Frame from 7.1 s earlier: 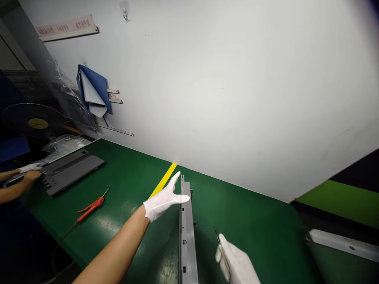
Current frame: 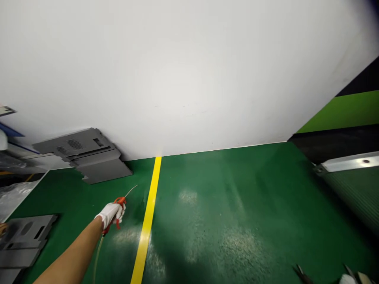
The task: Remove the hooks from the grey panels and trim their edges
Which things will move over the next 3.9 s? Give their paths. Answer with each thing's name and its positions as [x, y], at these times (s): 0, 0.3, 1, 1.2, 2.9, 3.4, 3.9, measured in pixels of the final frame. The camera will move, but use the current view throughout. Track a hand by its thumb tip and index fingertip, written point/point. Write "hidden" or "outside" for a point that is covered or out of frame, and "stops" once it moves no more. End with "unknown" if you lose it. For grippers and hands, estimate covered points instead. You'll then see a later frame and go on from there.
orange air blow gun: [117, 207] [153, 194] [176, 182] [165, 188] hidden [135, 279] [162, 213]
left hand: [119, 215]/[122, 209] [154, 203]/[156, 198] [181, 191]/[183, 187] [163, 197]/[166, 193] unknown

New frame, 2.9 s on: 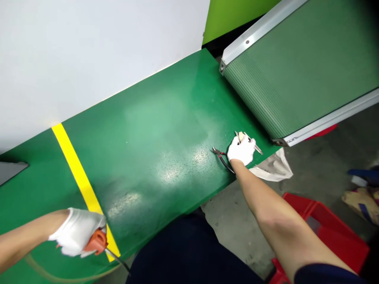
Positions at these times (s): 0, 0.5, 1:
orange air blow gun: hidden [84, 250] [85, 188]

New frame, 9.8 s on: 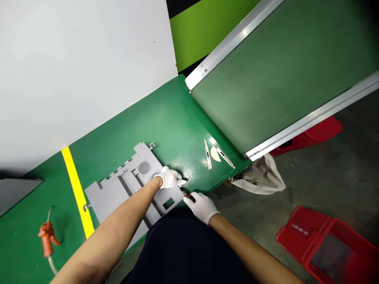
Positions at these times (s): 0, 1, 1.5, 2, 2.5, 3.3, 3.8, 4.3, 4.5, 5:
red and black cutting pliers: [188, 195] [186, 192] [187, 190] [187, 191] [187, 191] [187, 190] [192, 186] [164, 162] [157, 158] [157, 157]
small grey hook: hidden [180, 184] [181, 183] [181, 182] [181, 183] [181, 173] [196, 156] stops
right hand: [186, 198]/[191, 200] [184, 193]/[191, 200] [184, 191]/[190, 198] [184, 192]/[192, 199] [183, 192]/[192, 199] [186, 191]/[194, 198] [189, 186]/[193, 199] [162, 161]/[169, 170] [156, 158]/[163, 166] [154, 156]/[162, 165]

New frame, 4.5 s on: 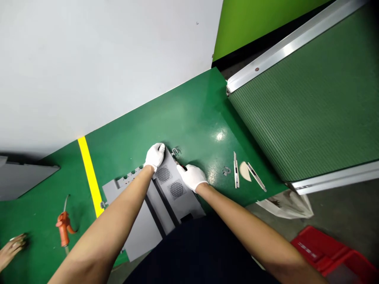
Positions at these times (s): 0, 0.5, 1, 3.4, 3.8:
red and black cutting pliers: [179, 164] [179, 163] [177, 160] [177, 160] [211, 189]
small grey hook: [175, 151] [175, 151] [175, 151] [175, 143] [196, 156]
left hand: [164, 145]/[165, 146] [163, 146]/[165, 147] [163, 143]/[164, 148] [177, 141]/[174, 145] [201, 155]/[197, 156]
right hand: [179, 166]/[184, 173] [177, 163]/[183, 172] [173, 159]/[180, 168] [177, 162]/[184, 170] [212, 189]/[213, 204]

